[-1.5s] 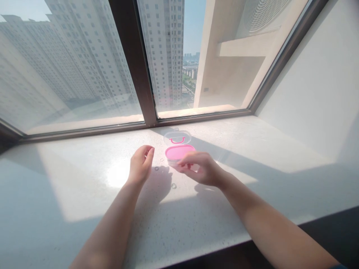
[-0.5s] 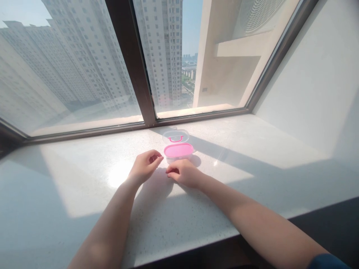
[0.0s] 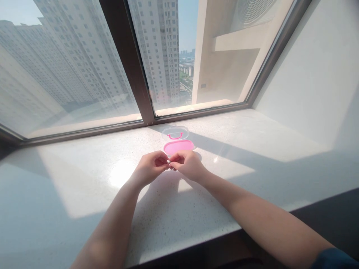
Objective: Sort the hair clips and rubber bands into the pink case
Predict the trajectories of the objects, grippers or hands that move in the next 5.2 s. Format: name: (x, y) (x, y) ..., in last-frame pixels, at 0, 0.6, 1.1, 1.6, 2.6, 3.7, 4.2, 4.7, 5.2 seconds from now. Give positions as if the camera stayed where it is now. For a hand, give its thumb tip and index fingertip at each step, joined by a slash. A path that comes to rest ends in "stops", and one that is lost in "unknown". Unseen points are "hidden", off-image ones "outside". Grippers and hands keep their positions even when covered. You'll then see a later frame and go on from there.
small pink hair clip: (169, 162) (166, 168) (165, 169) (168, 160) (172, 157) (180, 147) (174, 152) stops
left hand: (170, 165)/(169, 164) (161, 165)/(164, 167) (161, 166)/(163, 166) (169, 161)/(165, 160) (172, 158)/(172, 155) (169, 153)/(169, 155) stops
right hand: (172, 164)/(170, 163) (170, 173)/(165, 172) (171, 180)/(169, 182) (171, 162)/(172, 162) (175, 158)/(173, 162) (180, 146)/(180, 150) (176, 152)/(176, 157) stops

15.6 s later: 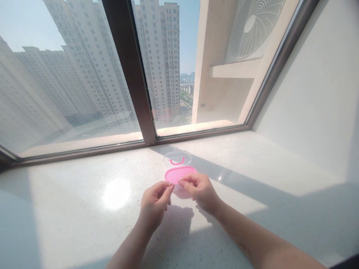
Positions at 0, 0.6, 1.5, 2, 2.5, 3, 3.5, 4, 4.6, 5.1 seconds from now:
small pink hair clip: (179, 182) (179, 181) (181, 177) (181, 178) (180, 179) (174, 186) (173, 187) (174, 186) (175, 186) (178, 188)
left hand: (174, 186)/(175, 189) (174, 184)/(174, 188) (170, 182)/(170, 184) (170, 182)/(170, 183) (168, 182)/(168, 185) (164, 185)/(164, 187) (169, 187)/(170, 189) (174, 185)/(175, 184) (175, 189)/(177, 186) (177, 191)/(178, 191)
right hand: (180, 182)/(179, 187) (180, 181)/(179, 187) (182, 177)/(179, 181) (182, 178)/(180, 181) (182, 179)/(180, 182) (175, 186)/(175, 193) (175, 185)/(175, 193) (177, 188)/(175, 192) (178, 186)/(174, 190) (180, 186)/(178, 193)

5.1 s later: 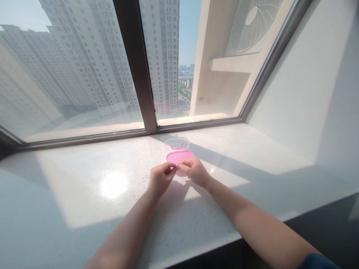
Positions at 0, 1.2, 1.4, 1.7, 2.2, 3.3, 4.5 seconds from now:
right hand: (179, 165)/(177, 171) (181, 170)/(175, 167) (180, 169)/(174, 167) (178, 169)/(170, 164) (177, 167)/(173, 163) (180, 172)/(178, 167) (182, 168)/(177, 167)

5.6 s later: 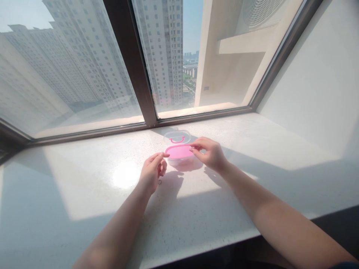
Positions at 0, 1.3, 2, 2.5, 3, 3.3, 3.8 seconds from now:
small dark rubber band: (160, 182) (160, 182) (160, 182) (159, 182) (165, 180) (169, 178) (174, 176)
left hand: (164, 154)/(169, 156) (159, 151)/(165, 156) (154, 161)/(155, 162) (156, 168)/(158, 170) (158, 161)/(158, 158) (166, 162)/(165, 162) (173, 166)/(171, 167)
right hand: (191, 150)/(188, 148) (191, 155)/(190, 155) (182, 173)/(184, 177) (166, 193)/(166, 194) (172, 182)/(165, 184) (175, 179)/(170, 180) (182, 182)/(177, 184)

